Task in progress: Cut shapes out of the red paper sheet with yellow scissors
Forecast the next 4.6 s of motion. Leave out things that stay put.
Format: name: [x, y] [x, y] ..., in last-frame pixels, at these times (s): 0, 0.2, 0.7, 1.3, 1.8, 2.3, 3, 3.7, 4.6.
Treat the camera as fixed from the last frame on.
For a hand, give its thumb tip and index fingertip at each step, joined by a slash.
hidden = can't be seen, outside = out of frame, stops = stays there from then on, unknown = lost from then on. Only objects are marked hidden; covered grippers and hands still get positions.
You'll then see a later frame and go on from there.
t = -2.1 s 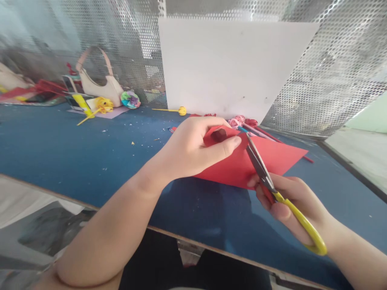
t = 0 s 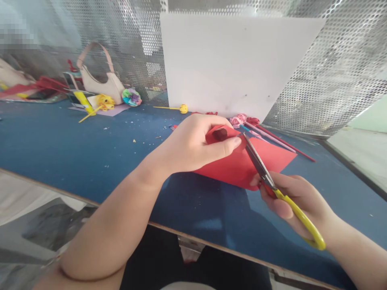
yellow-handled scissors: [276, 192] [276, 191] [275, 191] [282, 186] [278, 188] stops
large red paper sheet: [237, 163] [236, 163] [236, 162] [285, 144] [302, 158] [299, 161] [299, 160] [299, 160] [295, 158]
left hand: [237, 140]/[228, 149] [237, 142]/[227, 149] [237, 139]/[230, 145] [248, 144]/[240, 142] [262, 141]/[245, 139] [257, 135]/[246, 144] [260, 134]/[247, 144] [255, 128]/[245, 140] [260, 131]/[243, 141]
right hand: [272, 212]/[261, 196] [276, 213]/[265, 199] [270, 211]/[258, 195] [282, 199]/[253, 183] [280, 203]/[253, 183] [272, 199]/[249, 184] [273, 199]/[252, 183] [277, 202]/[254, 183] [274, 198]/[251, 185]

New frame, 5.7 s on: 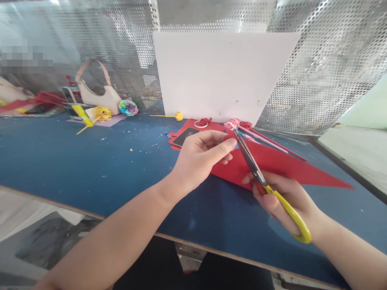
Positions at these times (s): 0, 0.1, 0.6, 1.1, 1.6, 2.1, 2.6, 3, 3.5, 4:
yellow-handled scissors: [267, 188] [266, 188] [266, 187] [267, 187] [266, 187] [266, 187] [257, 183] [251, 181] [254, 181] [255, 182]
large red paper sheet: [272, 164] [272, 164] [270, 166] [271, 165] [191, 87] [167, 149] [167, 141] [179, 155] [184, 158] [182, 163]
left hand: [240, 140]/[234, 144] [241, 141]/[234, 144] [243, 144]/[235, 148] [245, 147]/[235, 149] [247, 148]/[235, 155] [242, 148]/[235, 150] [232, 151]/[226, 154] [225, 159]/[221, 161] [225, 164]/[216, 167] [220, 166]/[213, 170]
right hand: [259, 198]/[245, 184] [259, 197]/[245, 184] [257, 198]/[246, 184] [257, 199]/[246, 185] [258, 200]/[245, 186] [258, 198]/[245, 187] [245, 183]/[241, 191] [241, 177]/[241, 192] [243, 179]/[246, 194] [248, 178]/[247, 193]

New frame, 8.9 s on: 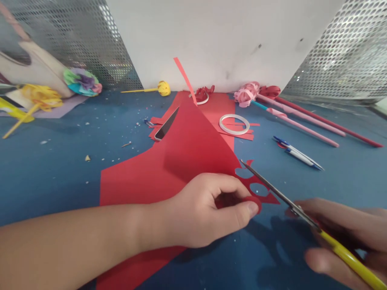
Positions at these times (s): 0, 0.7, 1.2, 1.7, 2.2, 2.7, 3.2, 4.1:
yellow-handled scissors: hidden [291, 190] [296, 186] [302, 194] [300, 191] stops
large red paper sheet: [169, 171] [186, 207] stops
small red paper circle: [253, 205] [257, 198] [289, 115] [260, 140] [269, 143] [280, 143] hidden hidden
left hand: [263, 210]/[246, 217] [265, 199]/[249, 210] [298, 116]/[280, 130] [260, 139]/[263, 144] [271, 144]/[262, 150] [284, 136]/[274, 144] [285, 142]/[271, 145] [282, 132]/[274, 141]

